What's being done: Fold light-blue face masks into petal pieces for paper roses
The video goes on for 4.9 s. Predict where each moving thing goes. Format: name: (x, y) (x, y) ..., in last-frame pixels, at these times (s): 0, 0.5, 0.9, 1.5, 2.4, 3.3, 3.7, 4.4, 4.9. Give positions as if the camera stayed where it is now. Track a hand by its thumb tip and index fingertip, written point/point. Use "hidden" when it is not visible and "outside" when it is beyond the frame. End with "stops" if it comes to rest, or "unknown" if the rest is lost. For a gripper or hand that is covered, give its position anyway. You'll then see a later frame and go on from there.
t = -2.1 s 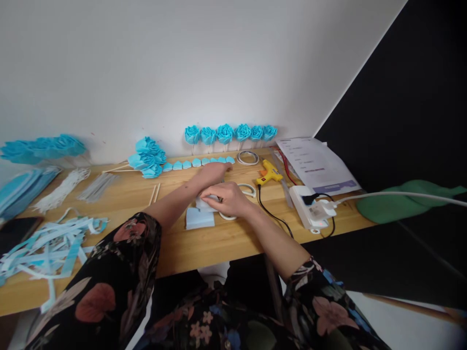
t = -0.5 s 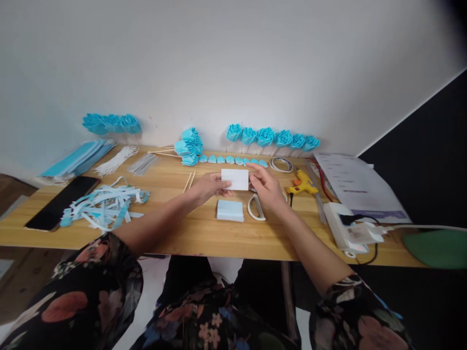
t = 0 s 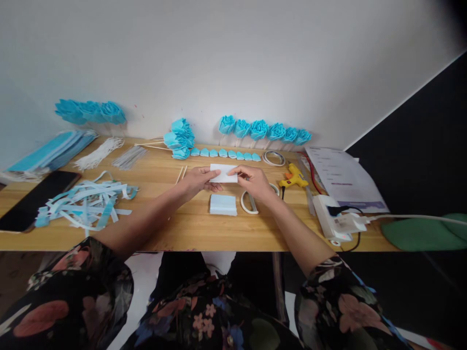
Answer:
left hand: (223, 173)/(223, 176) (218, 172)/(219, 173) (222, 180)/(222, 173) (223, 183)/(219, 163) (228, 182)/(228, 182) (222, 171)/(225, 177) (225, 177)/(224, 184) (219, 174)/(220, 178) (220, 176)/(220, 183)
right hand: (238, 178)/(228, 176) (230, 181)/(228, 180) (230, 181)/(229, 181) (232, 178)/(230, 167) (230, 178)/(230, 162) (228, 181)/(225, 165) (226, 181)/(225, 164) (229, 181)/(218, 180) (226, 183)/(222, 183)

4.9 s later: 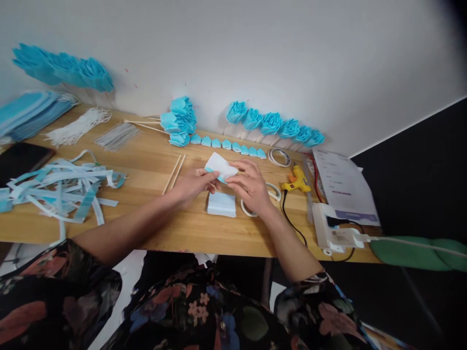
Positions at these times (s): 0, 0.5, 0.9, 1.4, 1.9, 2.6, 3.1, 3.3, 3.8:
light-blue and white face mask piece: (220, 167) (223, 172) (221, 170) (222, 171) (226, 171) (229, 173) stops
left hand: (223, 173)/(222, 180) (226, 177)/(222, 188) (225, 179)/(221, 190) (229, 182)/(222, 192) (224, 177)/(218, 184) (226, 183)/(222, 187) (225, 177)/(219, 186) stops
right hand: (229, 182)/(225, 181) (229, 185)/(224, 184) (230, 181)/(230, 181) (230, 178)/(232, 180) (228, 182)/(227, 164) (230, 180)/(229, 173) (227, 183)/(227, 177) (228, 181)/(226, 179) (227, 182)/(226, 175)

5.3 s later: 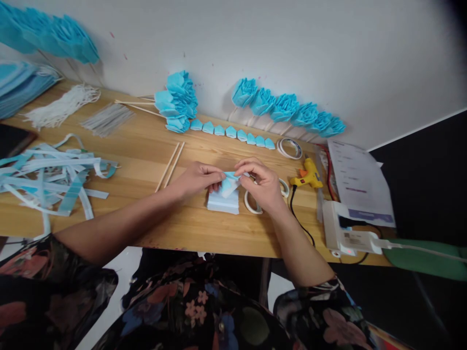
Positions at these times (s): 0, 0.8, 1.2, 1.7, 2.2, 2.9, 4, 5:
light-blue and white face mask piece: (229, 184) (230, 185) (227, 185) (228, 183) (230, 180) (230, 181) (233, 168) (231, 169)
left hand: (225, 176)/(221, 188) (227, 178)/(220, 192) (224, 175)/(219, 188) (231, 174)/(227, 185) (227, 172)/(226, 177) (231, 176)/(224, 179) (229, 177)/(221, 184) (229, 178)/(220, 188)
right hand: (239, 177)/(235, 178) (232, 175)/(232, 174) (237, 178)/(232, 179) (239, 178)/(233, 181) (245, 171)/(234, 159) (232, 178)/(229, 161) (236, 172)/(239, 146) (233, 175)/(230, 161)

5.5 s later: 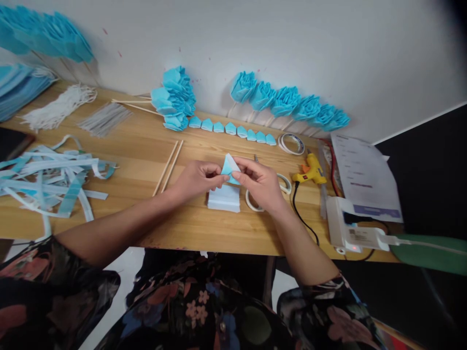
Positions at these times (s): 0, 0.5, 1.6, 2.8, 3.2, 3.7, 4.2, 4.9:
light-blue and white face mask piece: (230, 168) (236, 168) (235, 174) (235, 179) (234, 173) (234, 172) (233, 172) (228, 164)
left hand: (228, 178)/(218, 187) (230, 173)/(223, 182) (229, 174)/(224, 180) (229, 176)/(224, 183) (229, 172)/(222, 179) (226, 166)/(220, 176) (228, 167)/(221, 174) (228, 165)/(218, 172)
right hand: (231, 174)/(227, 159) (237, 170)/(232, 156) (230, 175)/(227, 160) (242, 162)/(238, 154) (231, 173)/(228, 155) (234, 171)/(230, 157) (233, 172)/(229, 157) (243, 166)/(239, 148)

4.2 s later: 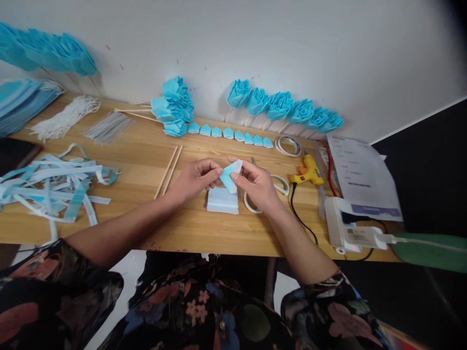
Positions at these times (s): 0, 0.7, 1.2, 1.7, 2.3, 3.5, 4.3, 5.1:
light-blue and white face mask piece: (230, 175) (225, 167) (224, 166) (225, 165) (228, 167) (226, 182) (226, 177) (223, 177)
left hand: (225, 170)/(219, 177) (225, 168)/(216, 175) (226, 170)/(216, 176) (226, 171)/(217, 179) (227, 172)/(219, 181) (230, 184)/(220, 189) (230, 178)/(219, 184) (226, 177)/(216, 186)
right hand: (230, 175)/(226, 161) (239, 169)/(235, 152) (229, 178)/(225, 179) (229, 174)/(231, 174) (229, 176)/(226, 165) (233, 176)/(227, 176) (239, 167)/(230, 156) (230, 173)/(233, 177)

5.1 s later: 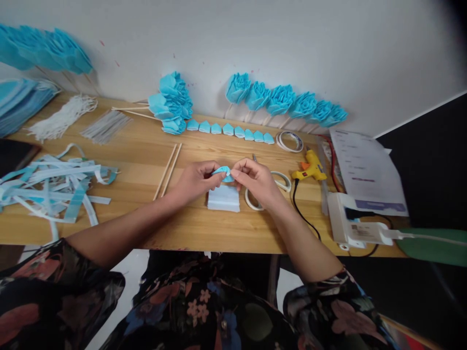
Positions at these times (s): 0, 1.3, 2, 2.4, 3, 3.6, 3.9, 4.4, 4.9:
right hand: (230, 171)/(234, 174) (229, 171)/(236, 168) (237, 165)/(231, 159) (231, 171)/(226, 163) stops

